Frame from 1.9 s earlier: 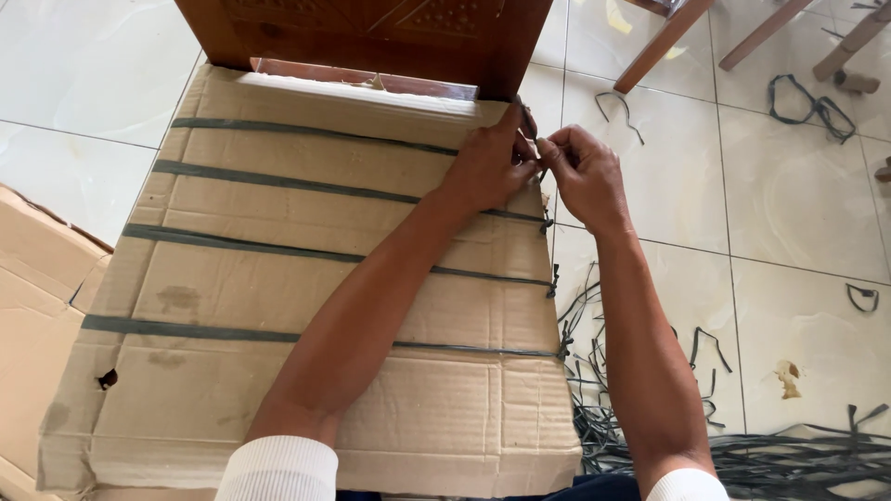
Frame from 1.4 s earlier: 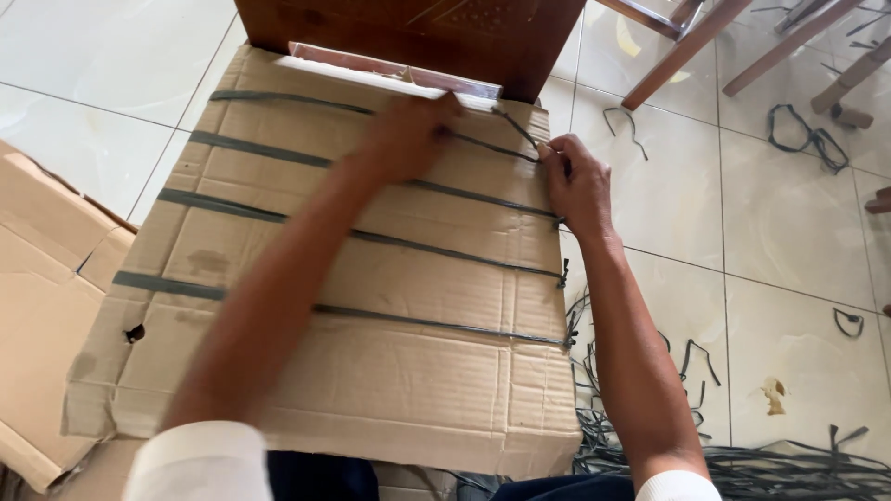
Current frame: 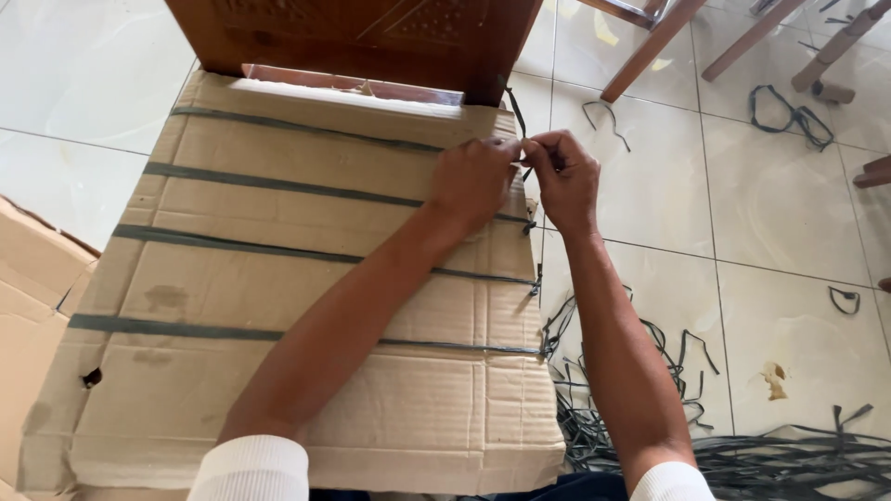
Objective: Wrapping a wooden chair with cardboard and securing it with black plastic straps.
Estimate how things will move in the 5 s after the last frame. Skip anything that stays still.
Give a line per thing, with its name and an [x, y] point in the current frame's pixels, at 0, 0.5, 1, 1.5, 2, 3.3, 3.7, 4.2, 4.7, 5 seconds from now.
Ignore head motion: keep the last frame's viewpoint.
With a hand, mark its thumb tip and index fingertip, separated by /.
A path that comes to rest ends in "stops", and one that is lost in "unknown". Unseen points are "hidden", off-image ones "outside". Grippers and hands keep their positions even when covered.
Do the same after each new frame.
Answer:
black plastic strap: [348, 135] [351, 122] [344, 142] [338, 145] stops
left hand: [515, 174]/[515, 157] [519, 169]/[525, 126] [502, 152]/[511, 126] [491, 141]/[503, 121] [510, 151]/[532, 132] [502, 164]/[514, 154] [510, 165]/[509, 159] [506, 164]/[511, 158] [508, 164]/[512, 159] [516, 162]/[507, 162]
right hand: [528, 143]/[530, 146] [527, 141]/[529, 149] [525, 133]/[523, 157] [513, 148]/[517, 155] [509, 155]/[505, 163] [526, 162]/[519, 167] [523, 161]/[525, 164] [516, 172]/[519, 169] [527, 174]/[514, 165] [527, 174]/[514, 164]

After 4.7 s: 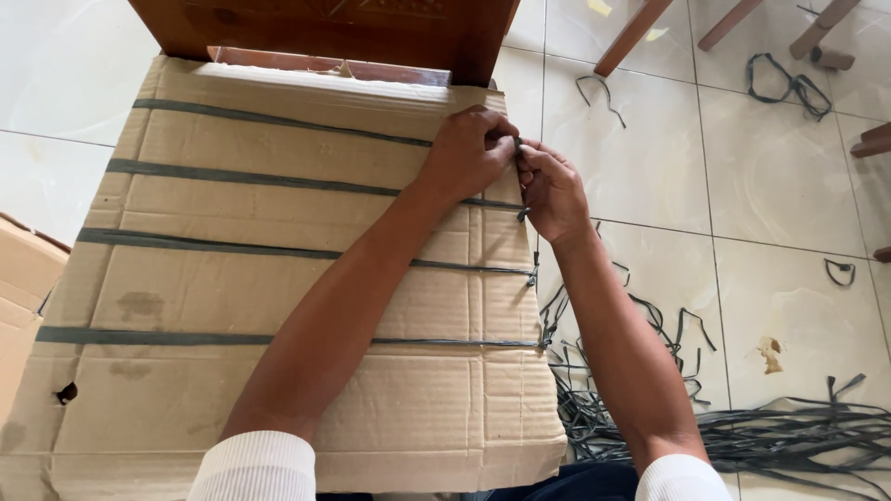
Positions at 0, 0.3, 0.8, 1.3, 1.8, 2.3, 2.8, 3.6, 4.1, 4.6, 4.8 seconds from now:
black plastic strap: hidden hidden hidden hidden hidden [486, 485] [486, 485] [479, 438] [473, 445] [459, 438] [457, 440]
left hand: [508, 140]/[512, 135] [516, 138]/[506, 138] [501, 131]/[494, 126] [498, 132]/[490, 128] [524, 134]/[514, 134] [542, 132]/[533, 123] [614, 418]/[619, 409] [429, 440]/[423, 437] [453, 424]/[453, 415] [429, 404]/[429, 404] [417, 401]/[417, 399]
right hand: [528, 150]/[514, 142] [528, 150]/[515, 140] [515, 173]/[514, 172] [517, 197]/[508, 173] [524, 182]/[522, 168] [563, 238]/[557, 231] [544, 375]/[548, 363] [508, 444]/[503, 425] [490, 456]/[491, 445] [482, 449]/[483, 441] [483, 446]/[484, 438]

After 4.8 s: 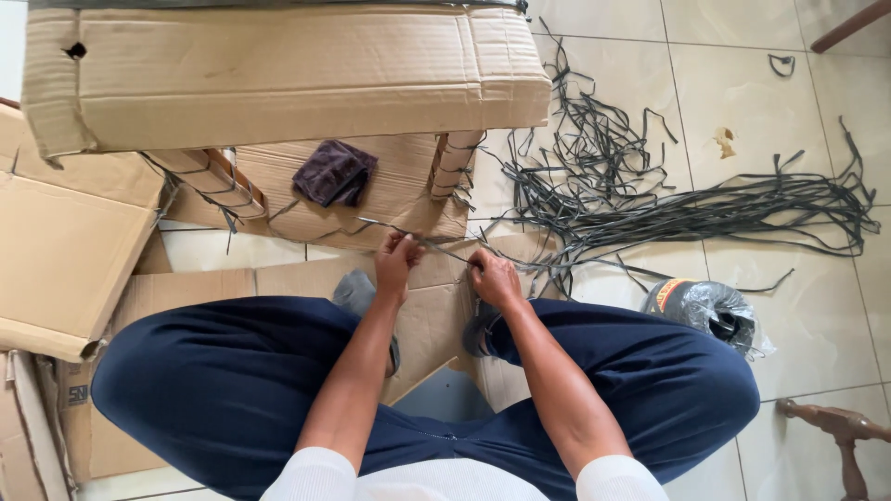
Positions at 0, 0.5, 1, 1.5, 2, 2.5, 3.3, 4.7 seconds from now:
black plastic strap: [448, 253] [381, 206] outside [35, 102] [280, 74] [270, 64] [260, 66] [259, 75]
left hand: [408, 236]/[409, 236] [203, 174]/[217, 189] outside outside [505, 51]/[496, 51] [527, 56]/[516, 63] [540, 68]/[538, 64] [544, 69]/[542, 62]
right hand: [472, 266]/[472, 261] [486, 221]/[496, 217] [588, 153]/[615, 133] [575, 123]/[595, 96] [598, 81]/[596, 80] [599, 57]/[582, 49] [555, 53]/[556, 48] [545, 61]/[534, 80]

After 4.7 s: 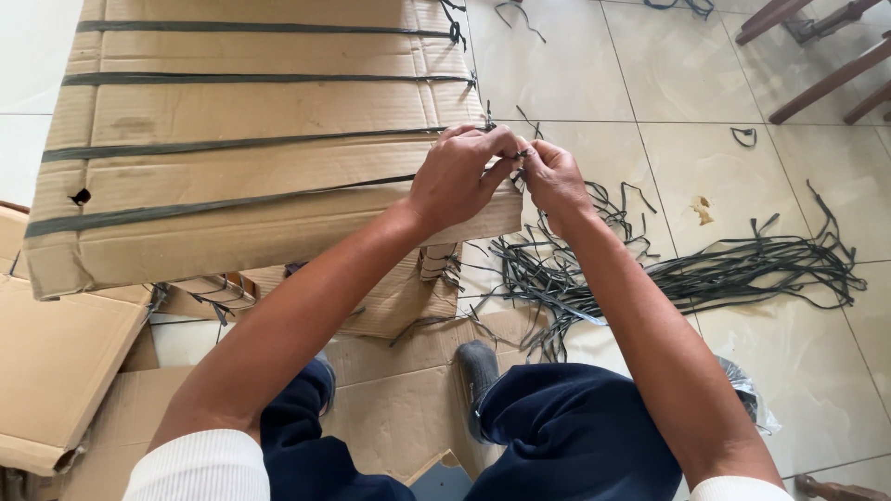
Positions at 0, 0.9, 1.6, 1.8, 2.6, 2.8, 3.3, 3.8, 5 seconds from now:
left hand: [519, 161]/[516, 155] [501, 154]/[500, 147] [506, 173]/[500, 166] [501, 171]/[498, 161] [512, 161]/[498, 140] [514, 160]/[497, 153] [513, 160]/[507, 151] [514, 160]/[501, 160] [509, 168]/[502, 160]
right hand: [520, 145]/[512, 161] [509, 164]/[509, 165] [508, 159]/[511, 159] [504, 154]/[510, 155] [521, 178]/[517, 179] [533, 170]/[522, 164] [534, 168]/[521, 157] [525, 172]/[522, 159] [519, 162]/[516, 157]

